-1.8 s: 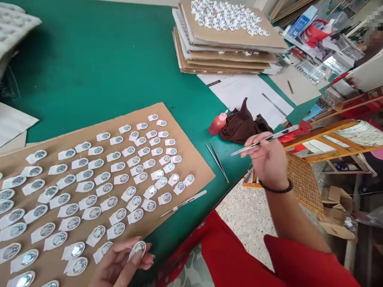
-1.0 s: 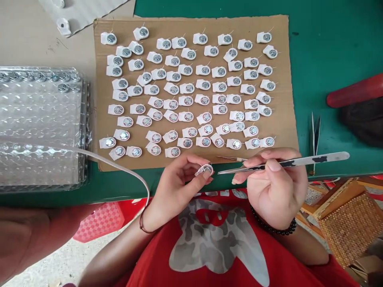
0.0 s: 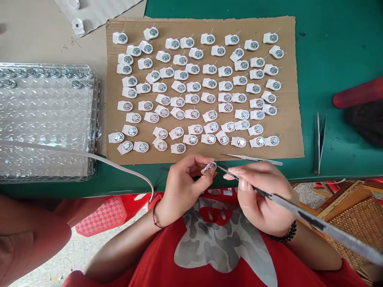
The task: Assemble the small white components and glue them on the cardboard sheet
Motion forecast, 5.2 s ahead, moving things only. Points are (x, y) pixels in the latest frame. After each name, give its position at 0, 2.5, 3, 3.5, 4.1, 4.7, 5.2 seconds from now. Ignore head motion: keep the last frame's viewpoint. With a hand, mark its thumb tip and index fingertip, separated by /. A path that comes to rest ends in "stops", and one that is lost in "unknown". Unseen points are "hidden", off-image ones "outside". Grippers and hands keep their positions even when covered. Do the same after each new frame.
small white component with metal disc: (209, 167) (212, 179) (207, 172) (208, 167) (208, 169) (204, 167) (204, 164)
long metal tweezers with black patches: (296, 210) hidden (273, 156) (295, 214) (287, 214) (241, 219) (247, 220)
left hand: (216, 169)/(212, 164) (221, 190)/(221, 170) (216, 175)/(213, 167) (215, 169)/(210, 163) (216, 170)/(211, 166) (214, 166)/(205, 164) (211, 163)/(206, 160)

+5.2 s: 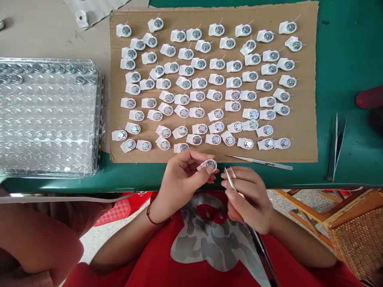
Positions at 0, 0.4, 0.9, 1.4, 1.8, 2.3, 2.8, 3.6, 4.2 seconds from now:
long metal tweezers with black patches: (253, 229) (272, 217) (303, 198) (295, 202) (289, 205) (289, 208) (292, 209) (285, 172) (310, 177)
left hand: (215, 165)/(210, 162) (217, 167)/(213, 161) (218, 170)/(215, 164) (218, 172)/(211, 166) (216, 170)/(209, 167) (217, 170)/(209, 167) (218, 171)/(210, 169) (212, 168)/(203, 169) (211, 167)/(201, 168)

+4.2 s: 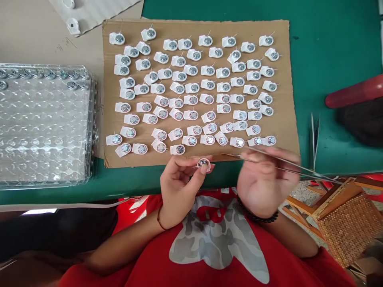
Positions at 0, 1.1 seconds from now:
small white component with metal disc: (203, 164) (221, 160)
long metal tweezers with black patches: (293, 165) outside
left hand: (208, 165)/(199, 166) (235, 165)/(213, 149)
right hand: (264, 161)/(276, 151) outside

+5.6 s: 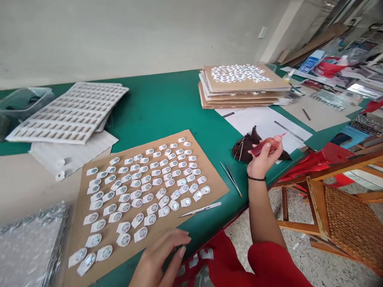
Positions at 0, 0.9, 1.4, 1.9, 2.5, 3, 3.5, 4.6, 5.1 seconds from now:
slim pointed metal tweezers: (201, 210) (205, 220) (213, 231) (199, 231) (197, 207) (194, 202) stops
red glue squeeze bottle: (265, 147) (217, 141) (204, 143) (202, 148) (200, 153) (193, 158) (191, 161) (192, 165) (192, 165)
left hand: (185, 247)/(192, 240) (205, 231)/(211, 222) (197, 232)/(207, 233) (194, 236)/(202, 229) (199, 208)/(200, 206) (196, 203)/(199, 201) (197, 200)/(199, 200) stops
right hand: (270, 145)/(278, 140) (226, 128)/(214, 142) (208, 130)/(204, 142) (204, 134)/(201, 147) (197, 148)/(194, 157) (185, 162)/(191, 167) (183, 166)/(191, 170) (181, 173)/(188, 171) (182, 174)/(190, 171)

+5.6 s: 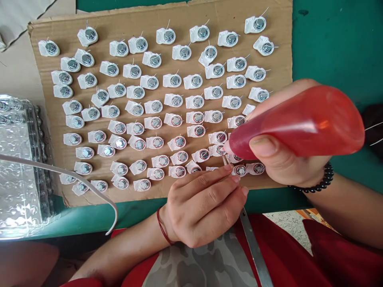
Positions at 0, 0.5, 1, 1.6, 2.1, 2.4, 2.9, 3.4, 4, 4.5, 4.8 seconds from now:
slim pointed metal tweezers: (247, 223) (246, 223) (245, 223) (245, 222) (245, 222) (245, 222) (234, 226) (176, 131) (178, 131) (177, 129) (175, 127)
red glue squeeze bottle: (297, 124) (298, 123) (301, 118) (303, 118) (306, 116) (311, 123) hidden hidden (320, 148) (299, 154) (300, 160)
left hand: (240, 201)/(243, 194) (240, 201)/(243, 195) (238, 201)/(242, 193) (239, 199)/(244, 192) (238, 200)/(243, 192) (237, 199)/(245, 192) (230, 196)/(240, 191) (214, 143)/(207, 136) (215, 147)/(208, 141) (214, 148)/(211, 143) (214, 145)/(209, 140)
right hand: (241, 138)/(254, 131) (244, 137)/(257, 126) (242, 134)/(255, 122) (238, 135)/(261, 120) (242, 128)/(259, 127) (224, 150)/(260, 129) unknown

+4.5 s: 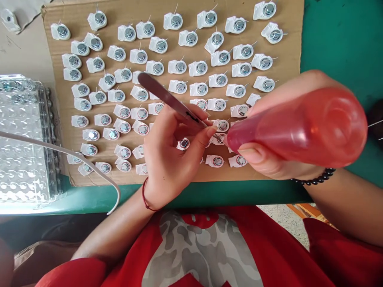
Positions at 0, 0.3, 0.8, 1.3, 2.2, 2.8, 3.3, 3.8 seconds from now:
slim pointed metal tweezers: (178, 107) (177, 105) (177, 102) (177, 102) (176, 102) (174, 100) stops
red glue squeeze bottle: (299, 128) (299, 133) (300, 130) (300, 130) (304, 122) (304, 121) hidden (311, 114)
right hand: (222, 162)/(251, 134) (217, 164)/(250, 133) (224, 160)/(253, 131) (224, 148)/(252, 127) (226, 151)/(257, 132) (236, 130)/(256, 130) (212, 178)/(229, 127) (231, 138)/(261, 129)

